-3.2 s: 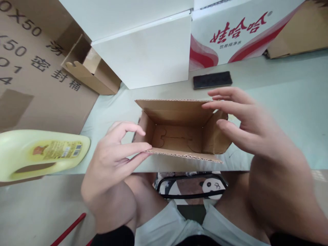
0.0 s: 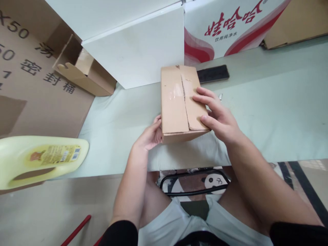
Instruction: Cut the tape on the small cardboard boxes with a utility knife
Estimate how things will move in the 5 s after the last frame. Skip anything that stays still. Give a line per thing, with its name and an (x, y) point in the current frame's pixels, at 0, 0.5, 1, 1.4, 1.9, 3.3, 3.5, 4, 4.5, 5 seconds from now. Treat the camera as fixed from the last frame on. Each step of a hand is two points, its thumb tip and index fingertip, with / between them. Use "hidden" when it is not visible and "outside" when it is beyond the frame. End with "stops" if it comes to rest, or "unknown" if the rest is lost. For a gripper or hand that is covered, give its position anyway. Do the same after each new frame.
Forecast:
small taped brown cardboard box: (182, 104) (179, 112) (179, 112) (178, 112) (182, 118) (179, 122) stops
white utility knife: (220, 98) (220, 98) (220, 98) (216, 108) (215, 102) (201, 130) (197, 130) (196, 130) (198, 133) (202, 134)
left hand: (166, 119)/(169, 116) (151, 114)/(148, 105) (175, 127)/(176, 115) (174, 128)/(180, 114) (182, 137)/(186, 121) (177, 128)/(170, 113) stops
right hand: (197, 118)/(188, 101) (191, 124)/(183, 112) (196, 118)/(187, 108) (209, 116)/(211, 108) (217, 106)/(211, 95) (184, 123)/(185, 118) (182, 123)/(183, 118) (183, 125)/(183, 120) (186, 128)/(185, 123) (188, 129)/(188, 126)

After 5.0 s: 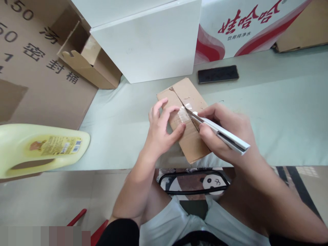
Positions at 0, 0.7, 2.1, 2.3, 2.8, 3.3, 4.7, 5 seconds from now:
small taped brown cardboard box: (188, 120) (187, 119) (191, 120) (190, 120) (191, 120) (190, 120) (173, 110) (171, 103)
white utility knife: (219, 131) (226, 135) (277, 125) (275, 117) (254, 109) (223, 110) (214, 117) (214, 117)
left hand: (187, 124)/(179, 110) (186, 124)/(179, 109) (185, 124)/(179, 109) (183, 123)/(183, 110) (182, 123)/(184, 113) (178, 123)/(186, 117) (151, 118)/(149, 100) (137, 112)/(133, 100)
right hand: (200, 125)/(200, 122) (202, 129)/(205, 127) (255, 121)/(248, 111) (254, 111)/(250, 101) (239, 106)/(239, 99) (220, 112)/(218, 103) (202, 129)/(202, 106) (221, 101)/(218, 99)

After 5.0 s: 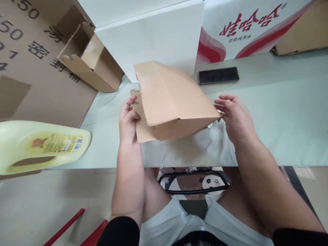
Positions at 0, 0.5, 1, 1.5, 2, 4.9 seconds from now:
small taped brown cardboard box: (173, 103) (182, 105) (178, 106) (177, 104) (177, 105) (194, 148)
left hand: (139, 111)/(136, 99) (147, 106)/(146, 104) (146, 106)/(146, 108) (155, 128)/(149, 110) (152, 123)/(152, 115) unknown
right hand: (222, 102)/(219, 100) (224, 109)/(223, 91) (206, 112)/(219, 95) (209, 108)/(220, 97) (207, 109)/(218, 98) (211, 116)/(215, 119)

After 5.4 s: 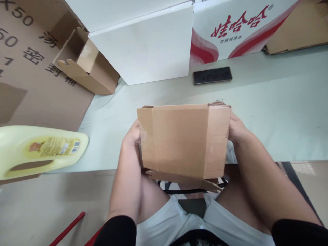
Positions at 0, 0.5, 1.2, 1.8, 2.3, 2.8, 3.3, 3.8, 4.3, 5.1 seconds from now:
small taped brown cardboard box: (183, 143) (186, 139) (166, 89) (190, 67) (155, 110) (158, 98) (194, 75) (245, 52) (279, 36) (279, 36)
left hand: (153, 119)/(152, 118) (156, 120)/(156, 113) (125, 103)/(128, 104) (120, 103)/(133, 103) (127, 112)/(129, 106) (121, 108)/(126, 106) (132, 102)/(138, 99) (139, 104)/(141, 107) (147, 105)/(148, 108) (135, 105)/(137, 109)
right hand: (206, 116)/(208, 118) (213, 102)/(204, 109) (203, 124)/(196, 115) (194, 120)/(186, 109) (184, 129)/(170, 122) (189, 118)/(183, 111) (215, 115)/(215, 113) unknown

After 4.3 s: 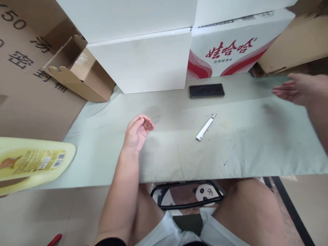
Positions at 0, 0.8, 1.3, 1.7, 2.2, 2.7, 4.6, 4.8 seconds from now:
small brown cardboard box with tabbed flaps: (83, 74) (83, 74) (89, 76) (88, 76) (88, 114) (168, 129) stops
left hand: (146, 118)/(146, 121) (133, 117)/(134, 121) (100, 91)/(88, 77) (85, 91)/(75, 85) (53, 112)/(56, 115) (117, 139)/(121, 142) (114, 144)/(130, 142) (119, 135)/(130, 139)
right hand: (285, 79)/(285, 85) (191, 135)/(189, 131) (190, 134)/(190, 130) (191, 134)/(191, 130) (191, 134)/(191, 130) (200, 132)/(197, 129) unknown

